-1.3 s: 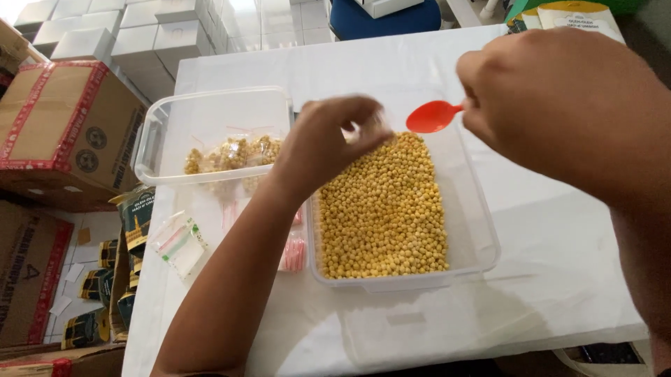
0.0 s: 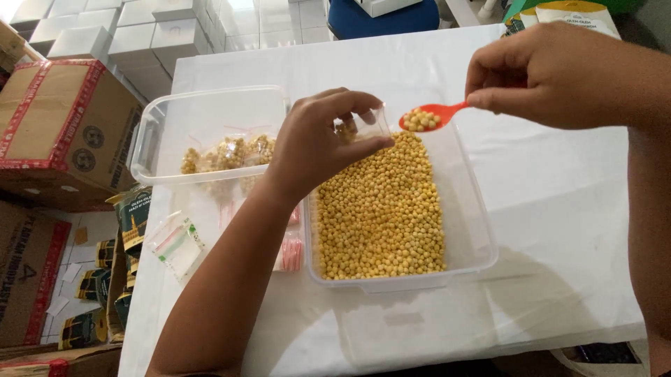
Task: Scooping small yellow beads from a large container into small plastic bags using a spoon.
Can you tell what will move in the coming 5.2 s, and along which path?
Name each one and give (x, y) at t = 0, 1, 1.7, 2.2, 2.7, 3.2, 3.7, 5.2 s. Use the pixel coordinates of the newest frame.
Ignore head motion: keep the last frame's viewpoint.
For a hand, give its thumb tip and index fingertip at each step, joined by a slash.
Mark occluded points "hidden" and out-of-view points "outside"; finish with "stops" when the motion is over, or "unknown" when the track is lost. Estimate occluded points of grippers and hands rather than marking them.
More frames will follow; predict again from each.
orange plastic spoon: (440, 114) (423, 114) (376, 246) (403, 188) (428, 115) (426, 115) (423, 115) (373, 195)
small clear plastic bag: (363, 126) (369, 132) (356, 104) (362, 109) (359, 133) (360, 133) (360, 135) (368, 119)
left hand: (393, 145)/(380, 111) (397, 148)/(380, 119) (364, 97)/(361, 83) (379, 120)/(366, 102) (387, 149)/(378, 123) (388, 148)/(376, 121) (387, 146)/(374, 126) (364, 97)/(366, 98)
right hand: (474, 103)/(484, 109) (455, 92)/(483, 108) (386, 230)/(404, 239) (424, 180)/(440, 191) (453, 106)/(462, 115) (449, 104)/(464, 114) (445, 106)/(463, 119) (382, 98)/(383, 99)

